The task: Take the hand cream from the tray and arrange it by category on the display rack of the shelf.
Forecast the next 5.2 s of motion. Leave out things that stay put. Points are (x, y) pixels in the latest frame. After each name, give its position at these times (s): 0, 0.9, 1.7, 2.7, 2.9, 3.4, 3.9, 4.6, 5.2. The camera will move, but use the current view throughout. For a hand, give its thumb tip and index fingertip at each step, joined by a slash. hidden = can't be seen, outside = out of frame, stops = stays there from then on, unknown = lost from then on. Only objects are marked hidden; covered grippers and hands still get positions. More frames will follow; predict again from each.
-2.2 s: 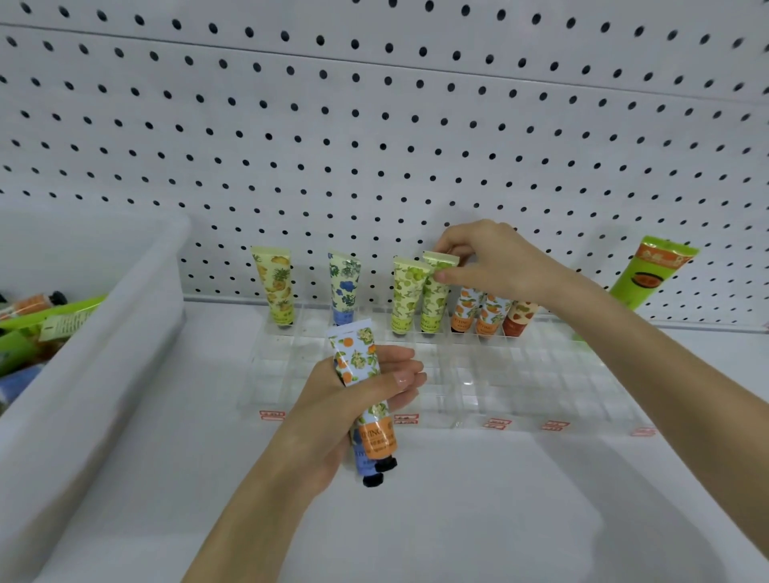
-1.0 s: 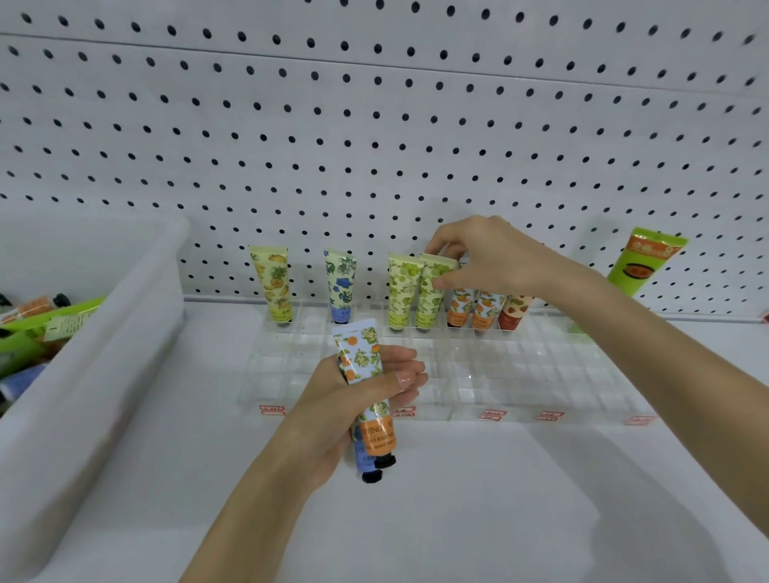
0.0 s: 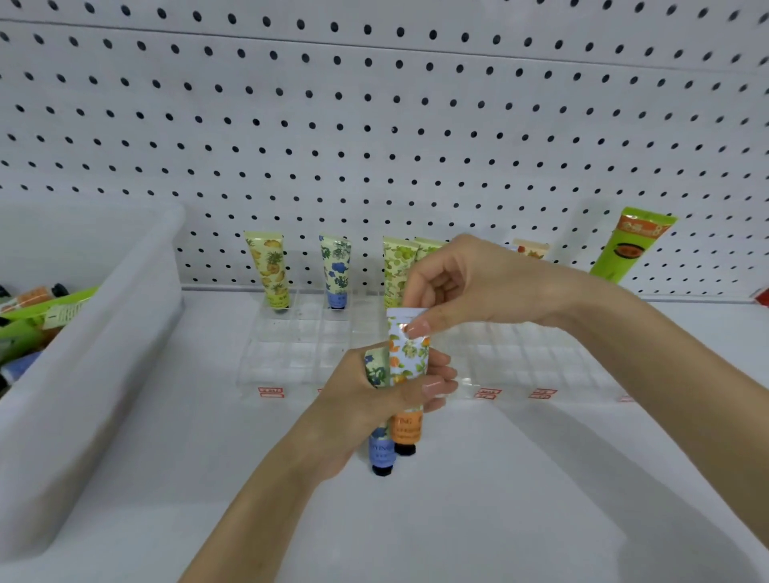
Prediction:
orange patterned hand cream tube: (407, 379) (471, 284) (461, 294) (457, 301) stops
blue floral hand cream tube: (380, 411) (382, 409) (382, 410) (390, 416) (390, 418) (382, 349) (368, 234) (371, 261) (368, 276)
left hand: (450, 389)/(452, 367) (424, 365)/(446, 354) (422, 363)/(445, 354) (436, 373)/(461, 365) (441, 379)/(462, 371) (395, 363)/(420, 356) (299, 329)/(302, 313) (327, 364)/(325, 321) (325, 363)/(329, 319)
right hand: (407, 337)/(406, 327) (478, 263)/(488, 255) (461, 273)/(468, 266) (400, 349)/(401, 349) (389, 361)/(398, 359) (391, 304)/(400, 303) (360, 221)/(379, 217) (355, 248)/(370, 233) (352, 262)/(371, 251)

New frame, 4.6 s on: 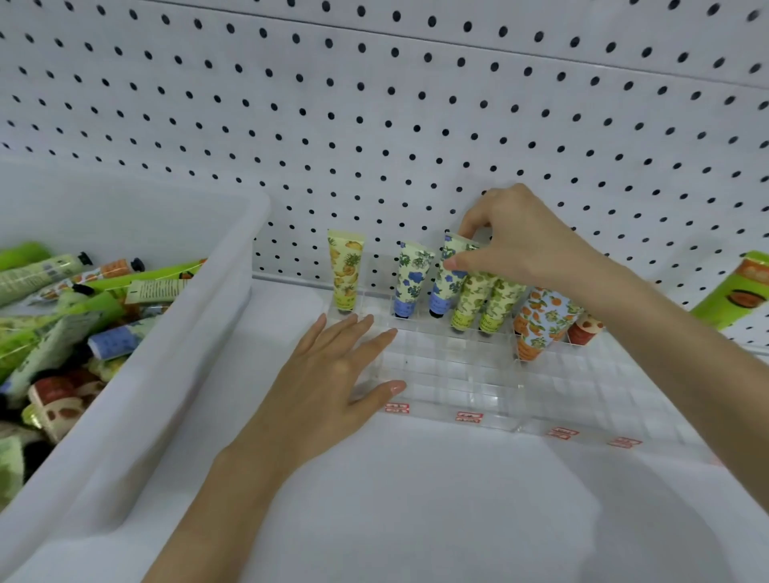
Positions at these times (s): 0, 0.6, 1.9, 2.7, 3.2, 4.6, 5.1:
blue floral hand cream tube: (451, 274) (443, 289) stops
blue floral hand cream tube: (126, 338) (126, 338) (126, 338) (126, 338) hidden (75, 363) outside
left hand: (402, 380)/(393, 330) (402, 380)/(397, 329) (403, 381)/(396, 331) (451, 397)/(424, 317) unknown
right hand: (437, 260)/(454, 246) (430, 273)/(451, 264) (462, 285)/(467, 266) (519, 377)/(508, 277) outside/(403, 466) (23, 322)/(65, 320) outside

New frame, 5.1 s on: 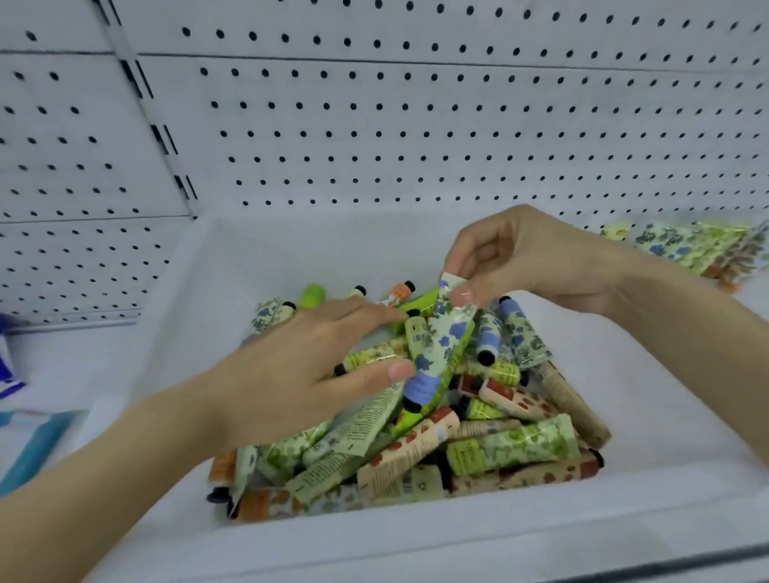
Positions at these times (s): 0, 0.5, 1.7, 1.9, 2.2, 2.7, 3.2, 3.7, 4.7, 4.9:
blue floral hand cream tube: (439, 343) (360, 293) (288, 255) (282, 243) (281, 244) (263, 248) (231, 247) (246, 270) (258, 275) (271, 280)
large lime green tube: (437, 385) (437, 385) (420, 203) (356, 187) (323, 224) (308, 244) (284, 244) (285, 273) (298, 282) (311, 290)
small green patterned hand cream tube: (373, 415) (373, 415) (373, 415) (373, 415) (373, 415) (373, 415) (373, 415) (370, 412) (393, 313) (393, 270)
left hand: (409, 367)/(416, 312) (380, 295)/(345, 314) (291, 225)/(319, 234) (292, 215)/(317, 230) (273, 206)/(304, 211) (284, 213)/(312, 197) (256, 202)/(291, 193) (292, 233)/(304, 229) (304, 234)/(329, 236) (319, 243)/(346, 245)
right hand: (458, 308)/(449, 286) (431, 262)/(424, 263) (451, 208)/(439, 217) (404, 205)/(371, 210) (369, 235)/(333, 255) (339, 263)/(309, 291) (360, 270)/(333, 319) (356, 411)/(356, 397) (381, 276)/(382, 303) (406, 233)/(394, 248)

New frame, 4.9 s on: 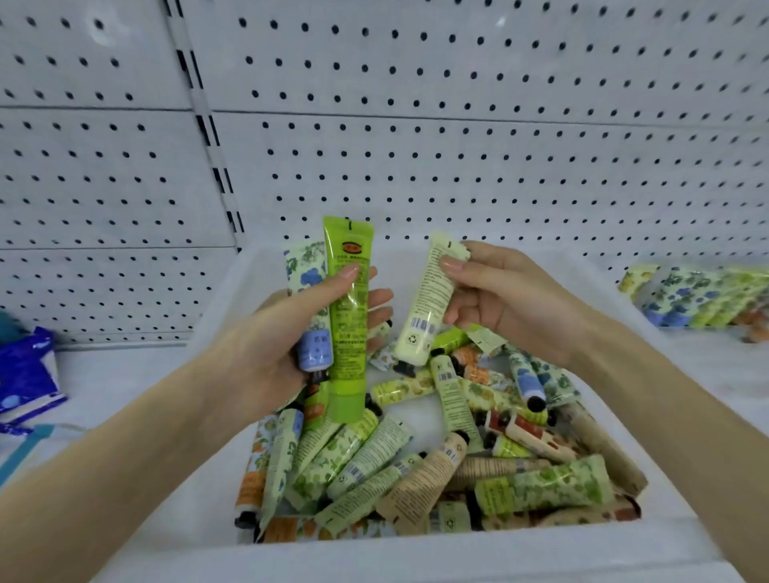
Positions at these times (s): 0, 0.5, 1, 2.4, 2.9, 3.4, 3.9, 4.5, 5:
blue floral hand cream tube: (311, 308) (349, 328) (306, 302) (309, 309) (321, 308) (343, 319) (556, 254) outside outside
large lime green tube: (348, 319) (371, 350) (334, 377) (330, 382) (350, 381) (348, 402) (579, 361) outside outside
small green patterned hand cream tube: (429, 302) (396, 327) (342, 293) (343, 302) (355, 298) (382, 316) (628, 252) outside outside
blue floral hand cream tube: (370, 457) (370, 457) (370, 457) (378, 452) (420, 316) (422, 312) (695, 259) outside outside
left hand: (360, 274)/(383, 278) (407, 322)/(417, 333) (370, 296)/(367, 290) (373, 298)/(364, 298) (383, 298)/(392, 289) (418, 322)/(418, 304) (645, 259)/(630, 268) outside outside
right hand: (441, 268)/(428, 282) (414, 299)/(410, 299) (410, 293)/(421, 317) (380, 439)/(379, 444) (431, 289)/(417, 305) (420, 280)/(410, 278) (670, 208)/(643, 224) outside outside

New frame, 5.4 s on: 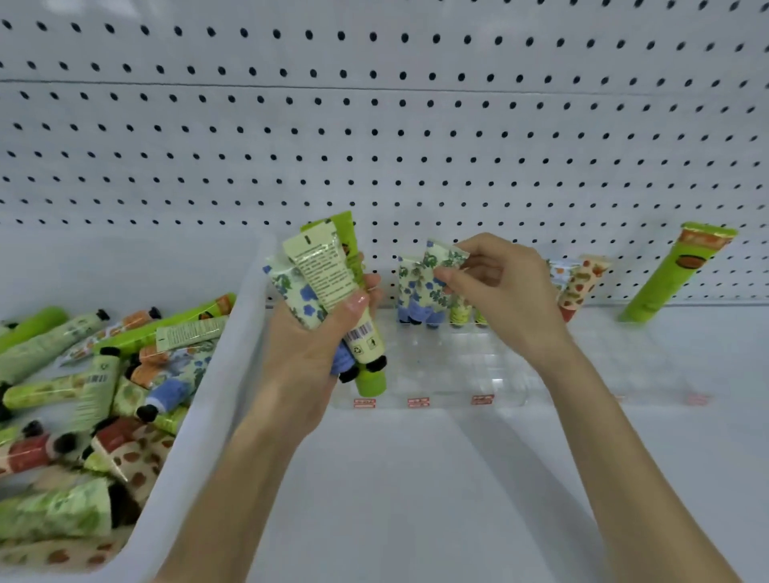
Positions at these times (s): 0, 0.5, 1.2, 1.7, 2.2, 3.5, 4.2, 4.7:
blue floral hand cream tube: (308, 316) (300, 325) (301, 328) (313, 334) (311, 337) (385, 383) (385, 382) (373, 381)
large lime green tube: (356, 301) (343, 318) (341, 322) (349, 330) (352, 334) (396, 452) (398, 420) (400, 397)
small green patterned hand cream tube: (339, 296) (323, 311) (318, 313) (331, 323) (332, 324) (410, 388) (416, 385) (428, 365)
blue floral hand cream tube: (433, 282) (411, 298) (411, 311) (408, 311) (408, 311) (412, 292) stops
left hand: (377, 289)/(369, 259) (356, 306)/(360, 293) (348, 303)/(358, 286) (379, 309)/(372, 300) (370, 317)/(374, 305) (460, 395)/(456, 371) (463, 408)/(451, 377) (442, 421)/(438, 373)
right hand: (438, 270)/(442, 264) (418, 287)/(428, 279) (410, 299)/(422, 294) (409, 303)/(421, 299) (408, 303)/(422, 302) (412, 344)/(401, 318) (426, 341)/(432, 329) (456, 312)/(449, 303)

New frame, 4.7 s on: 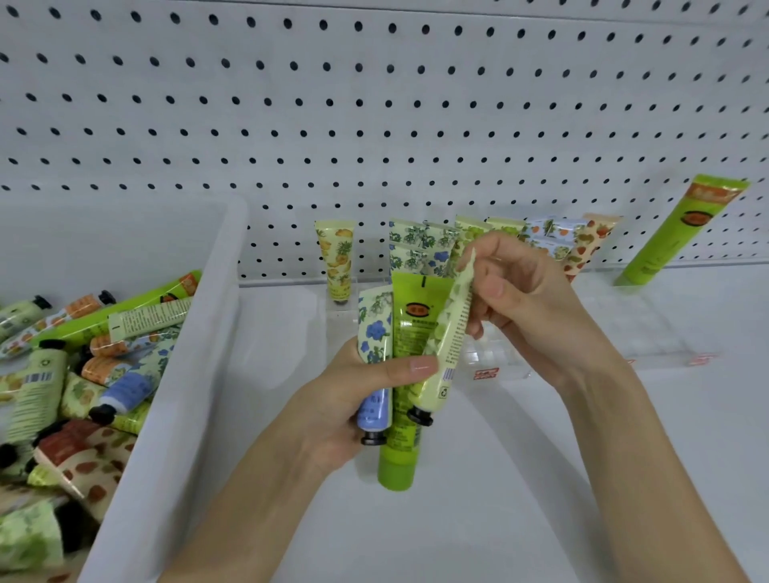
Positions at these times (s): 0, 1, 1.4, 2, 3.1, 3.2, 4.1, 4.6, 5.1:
blue floral hand cream tube: (375, 362) (365, 348) (361, 346) (361, 347) (397, 360) (411, 363) (702, 351) (658, 326) (670, 335)
large lime green tube: (407, 379) (400, 359) (397, 355) (399, 354) (437, 370) (463, 359) (749, 294) outside (753, 236)
small green patterned hand cream tube: (446, 340) (521, 247) (476, 274) (473, 276) (483, 267) stops
left hand: (460, 404)/(448, 348) (425, 337)/(434, 317) (417, 335)/(426, 317) (418, 336)/(424, 317) (465, 355)/(460, 336) (480, 356)/(478, 339) outside/(749, 329) (707, 301)/(685, 287) (691, 306)/(675, 310)
right hand: (475, 276)/(457, 268) (524, 243)/(533, 223) (473, 268)/(484, 246) (472, 265)/(483, 257) (443, 309)/(455, 311) (488, 295)/(481, 295) (757, 265)/(722, 258) outside/(762, 231) (730, 253)/(758, 234)

